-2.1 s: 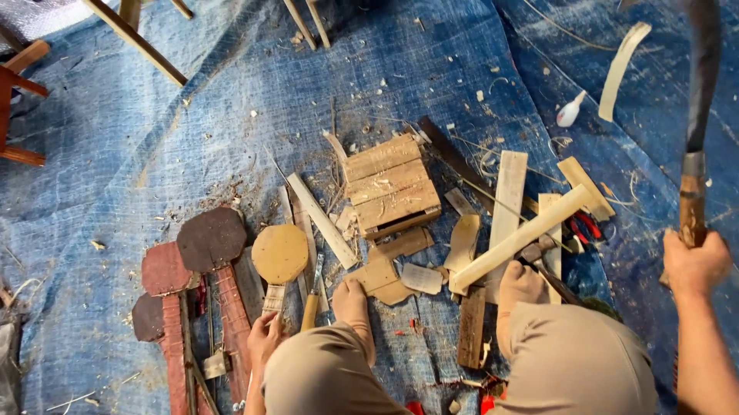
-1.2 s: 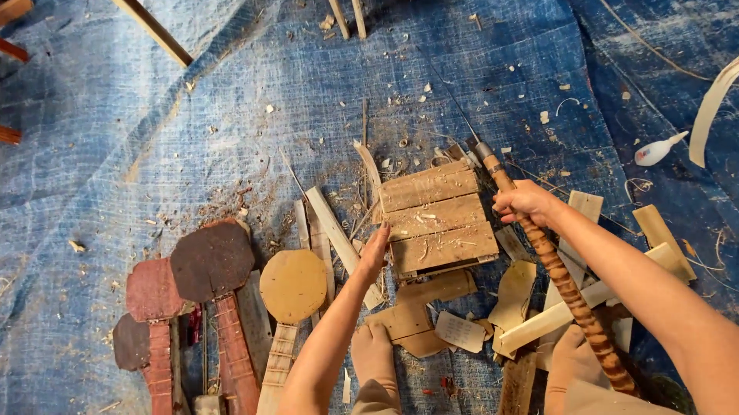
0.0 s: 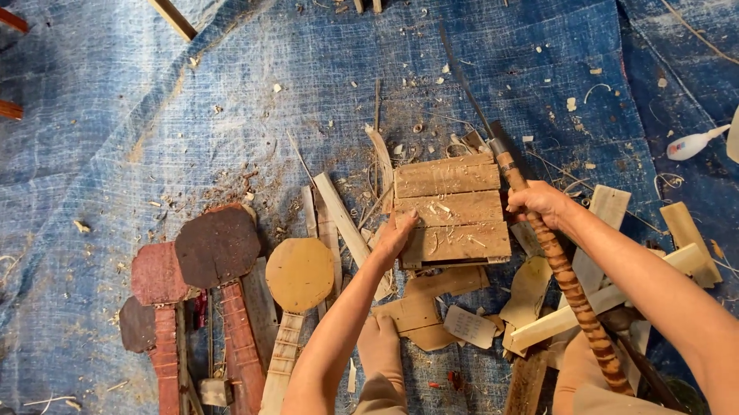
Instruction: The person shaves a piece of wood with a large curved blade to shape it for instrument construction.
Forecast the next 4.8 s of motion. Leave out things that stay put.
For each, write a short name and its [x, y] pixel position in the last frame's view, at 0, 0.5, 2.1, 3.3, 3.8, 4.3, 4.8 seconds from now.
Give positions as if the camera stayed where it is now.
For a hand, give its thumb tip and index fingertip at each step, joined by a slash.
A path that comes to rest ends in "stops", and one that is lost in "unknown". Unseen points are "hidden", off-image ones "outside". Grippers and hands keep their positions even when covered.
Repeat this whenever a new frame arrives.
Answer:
long curved knife with ridged wooden handle: [515, 180] [511, 190] hidden [507, 326] [510, 335] [511, 350] [486, 361]
small wooden plank stool: [450, 211] [449, 221] [487, 302] stops
pale narrow wood strip: [349, 233] [349, 233] [396, 245] [392, 234] [398, 226] [387, 209] [377, 190]
left hand: [424, 211]/[406, 207] [422, 219]/[400, 220] [375, 334]/[370, 294] [385, 289]/[360, 257] [387, 263]/[382, 250] [372, 242]/[367, 234] [356, 208]/[350, 201]

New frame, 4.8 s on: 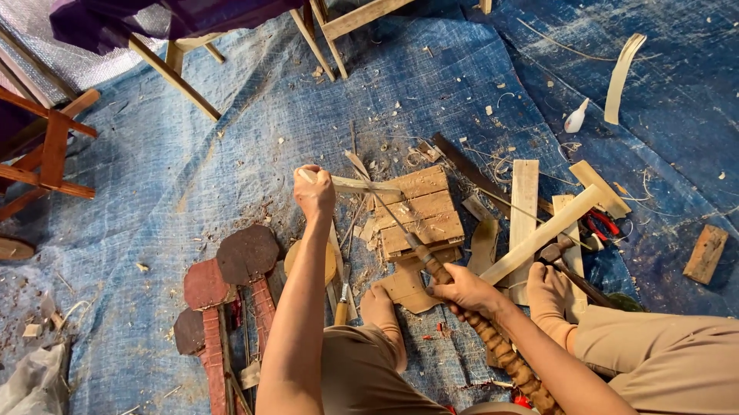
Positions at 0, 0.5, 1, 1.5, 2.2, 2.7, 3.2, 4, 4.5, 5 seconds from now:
long curved knife with ridged wooden handle: [432, 264] [435, 259] [432, 253] [433, 250] [425, 252] [431, 249] [438, 250] [423, 253] stops
pale narrow wood strip: [350, 184] [349, 181] [351, 176] stops
left hand: [325, 174]/[320, 171] [326, 170]/[322, 166] [330, 162]/[325, 161] [327, 156]/[321, 155] stops
right hand: [430, 291]/[440, 286] [433, 288]/[441, 283] [429, 279]/[438, 274] [430, 282]/[435, 275] [428, 283]/[432, 277] [428, 278]/[433, 272] [435, 277]/[439, 271] [428, 286]/[428, 276] [424, 288]/[422, 275] [428, 286]/[428, 276]

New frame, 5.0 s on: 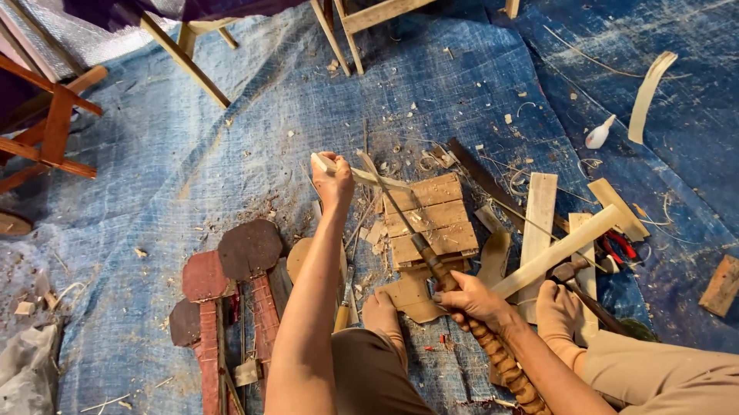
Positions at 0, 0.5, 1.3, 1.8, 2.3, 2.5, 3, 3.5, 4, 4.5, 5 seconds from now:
long curved knife with ridged wooden handle: [435, 265] [442, 257] [446, 261] [447, 261] [451, 265] [444, 252] [448, 263] [442, 263] [441, 265] stops

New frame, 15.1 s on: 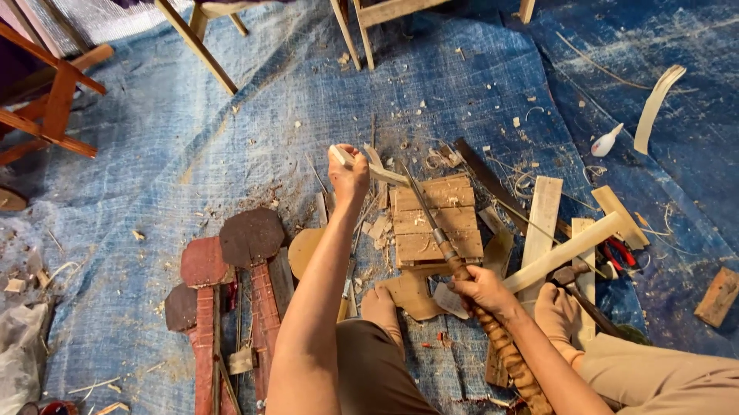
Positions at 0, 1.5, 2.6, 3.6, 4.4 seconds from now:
long curved knife with ridged wooden handle: [454, 259] [451, 254] [454, 261] [518, 285] [532, 264]
left hand: [360, 154]/[352, 149] [359, 155]/[351, 149] [361, 158]/[353, 150] [369, 166]/[357, 161] [361, 166]/[347, 161]
right hand: [450, 286]/[458, 284] [449, 285]/[457, 283] [453, 290]/[460, 288] [508, 307]/[516, 305] [533, 296]/[546, 282]

